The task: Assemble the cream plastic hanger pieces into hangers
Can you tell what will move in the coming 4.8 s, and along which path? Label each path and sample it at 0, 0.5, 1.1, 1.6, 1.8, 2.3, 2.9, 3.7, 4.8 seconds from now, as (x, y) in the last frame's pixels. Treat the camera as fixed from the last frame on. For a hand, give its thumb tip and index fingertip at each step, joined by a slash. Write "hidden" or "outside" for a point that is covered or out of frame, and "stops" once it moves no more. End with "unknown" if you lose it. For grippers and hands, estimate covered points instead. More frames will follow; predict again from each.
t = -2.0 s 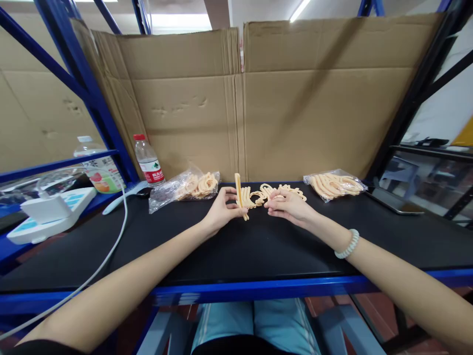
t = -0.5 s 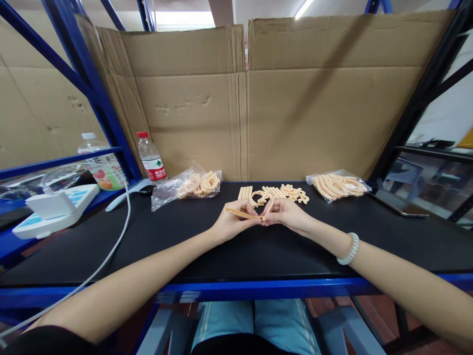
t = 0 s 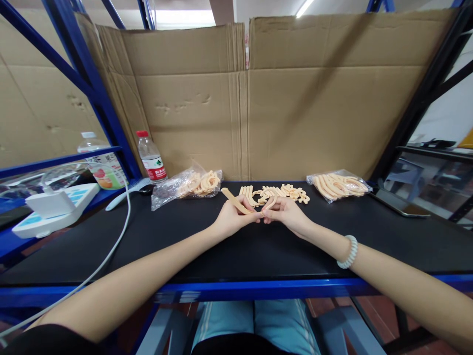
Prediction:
cream plastic hanger hook: (269, 204) (268, 200) (257, 196) (256, 194) (257, 194) (257, 195) (256, 195) (255, 196) (253, 205)
cream plastic hanger arm: hidden hidden hidden hidden hidden hidden (279, 182) (270, 200) (272, 196)
right hand: (261, 212)/(266, 213) (261, 211)/(263, 210) (270, 200)/(269, 203) (270, 202)/(267, 204) (271, 199)/(269, 203) (270, 202)/(269, 205) (277, 185)/(274, 188) (272, 202)/(262, 196) (263, 213)/(259, 212)

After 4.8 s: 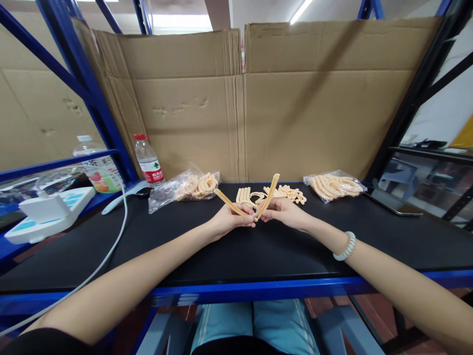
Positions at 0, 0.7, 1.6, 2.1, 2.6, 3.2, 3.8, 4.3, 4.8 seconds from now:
cream plastic hanger arm: (232, 205) (231, 206) (228, 201) (234, 200) (245, 224) (243, 221) (242, 215) stops
cream plastic hanger hook: (250, 206) (249, 207) (245, 191) (253, 196) (267, 207) (263, 207) stops
cream plastic hanger arm: (269, 197) (268, 198) (267, 190) (274, 212) (285, 224) (284, 220) (282, 215) stops
left hand: (257, 221)/(253, 216) (258, 222)/(254, 217) (254, 207)/(251, 206) (239, 203)/(237, 199) (242, 227)/(240, 225) (240, 224)/(237, 225) (239, 216)/(238, 217) (232, 204)/(235, 203) (231, 204)/(234, 205)
right hand: (260, 214)/(257, 213) (260, 217)/(258, 216) (253, 209)/(254, 207) (288, 214)/(285, 209) (301, 223)/(298, 219) (294, 221)/(296, 220) (291, 216)/(293, 215) (288, 200)/(292, 202) (292, 193)/(295, 198)

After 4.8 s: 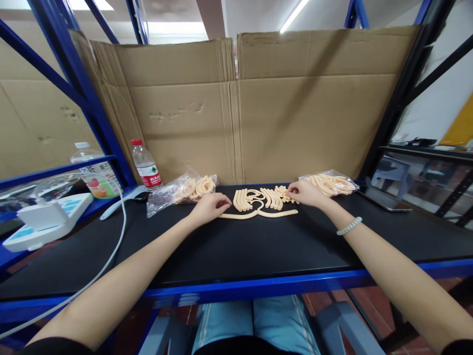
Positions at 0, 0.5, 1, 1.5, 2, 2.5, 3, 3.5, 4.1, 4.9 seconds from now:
cream plastic hanger arm: hidden hidden hidden hidden hidden hidden (240, 200) (230, 189) (232, 191) (229, 196)
cream plastic hanger hook: hidden hidden hidden hidden (250, 193) (253, 179) (267, 179) (255, 191) stops
left hand: (229, 206)/(231, 207) (229, 207)/(232, 207) (228, 206)/(233, 206) (229, 206)/(239, 205) (233, 205)/(239, 207) (236, 204)/(237, 208) (234, 204)/(239, 205) (251, 195)/(250, 200) (244, 206)/(253, 199) (250, 198)/(252, 199)
right hand: (288, 193)/(291, 198) (288, 195)/(289, 199) (286, 196)/(288, 201) (280, 197)/(279, 201) (255, 197)/(256, 197) (256, 180)/(255, 182) (270, 180)/(267, 180) (258, 195)/(250, 191) (251, 200)/(251, 198) (254, 200)/(247, 197)

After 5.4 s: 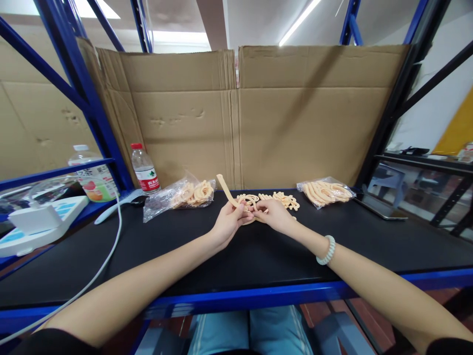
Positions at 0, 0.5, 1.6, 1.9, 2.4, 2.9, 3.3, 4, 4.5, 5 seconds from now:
cream plastic hanger arm: (228, 194) (222, 192) (231, 205) (233, 206) (236, 205) (234, 204) (231, 205) (229, 199) (219, 192) (218, 192)
cream plastic hanger hook: (253, 200) (256, 190) (255, 191) (256, 193) (257, 205) (254, 203) (253, 198) (253, 190) (238, 181) (237, 180)
left hand: (245, 204)/(246, 202) (241, 197)/(242, 199) (257, 218)/(250, 212) (257, 218)/(250, 213) (258, 223)/(251, 216) (254, 223)/(250, 216) (254, 220)/(249, 215) (252, 211)/(243, 208) (242, 199)/(239, 194) (241, 198)/(237, 195)
right hand: (254, 212)/(253, 216) (255, 202)/(261, 205) (250, 211)/(254, 213) (251, 212)/(254, 213) (254, 219)/(256, 217) (248, 219)/(255, 217) (245, 217)/(254, 216) (249, 204)/(250, 212) (257, 211)/(250, 207) (263, 214)/(257, 213)

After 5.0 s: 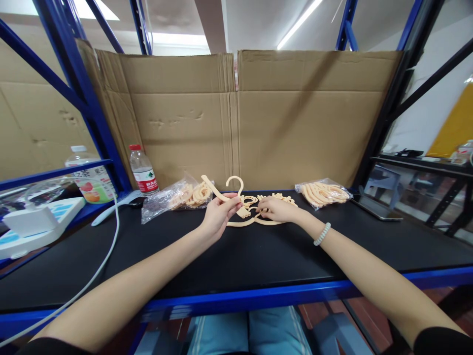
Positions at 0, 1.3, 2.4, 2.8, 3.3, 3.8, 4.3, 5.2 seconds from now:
cream plastic hanger arm: (217, 193) (218, 194) (217, 193) (217, 194) (222, 197) (220, 197) (222, 198) (228, 200)
cream plastic hanger hook: (236, 181) (236, 182) (235, 182) (236, 183) (240, 185) (238, 185) (240, 187) (241, 200)
cream plastic hanger arm: hidden (262, 206) (263, 205) (262, 206) (261, 198) (253, 191) (255, 191) (260, 193)
left hand: (240, 199)/(236, 196) (239, 199)/(235, 197) (237, 198)/(235, 196) (237, 199)/(235, 196) (244, 202)/(243, 198) (242, 202)/(242, 199) (243, 205)/(243, 202) (251, 215)/(245, 211)
right hand: (262, 215)/(256, 214) (273, 215)/(264, 210) (268, 207)/(262, 211) (265, 199)/(262, 200) (260, 190)/(260, 190) (253, 205)/(256, 201) (250, 209)/(253, 204) (252, 211)/(250, 207)

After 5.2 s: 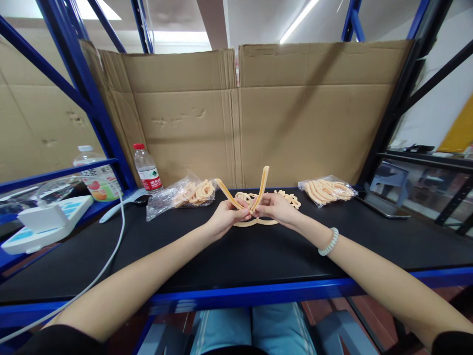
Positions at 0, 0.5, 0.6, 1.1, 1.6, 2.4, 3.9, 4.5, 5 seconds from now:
cream plastic hanger arm: (230, 197) (228, 198) (228, 200) (227, 197) (231, 194) (236, 227) (242, 227) (242, 221) (243, 221)
cream plastic hanger hook: (243, 197) (241, 198) (241, 199) (241, 190) (253, 182) (259, 207) (258, 213) (258, 208) (259, 208)
cream plastic hanger arm: (262, 190) (261, 193) (258, 193) (258, 189) (271, 197) (277, 226) (279, 229) (270, 221) (270, 221)
left hand: (253, 212)/(247, 208) (252, 213)/(245, 209) (252, 214)/(244, 209) (247, 206)/(244, 205) (230, 193)/(227, 189) (232, 229)/(229, 226) (241, 230)/(241, 228) (241, 225)/(244, 223) (243, 222)/(242, 220)
right hand: (254, 209)/(252, 204) (251, 211)/(250, 205) (250, 213)/(250, 207) (247, 210)/(252, 205) (277, 200)/(280, 195) (285, 228)/(285, 224) (274, 205)/(271, 207) (273, 223)/(272, 222) (272, 224)/(271, 222)

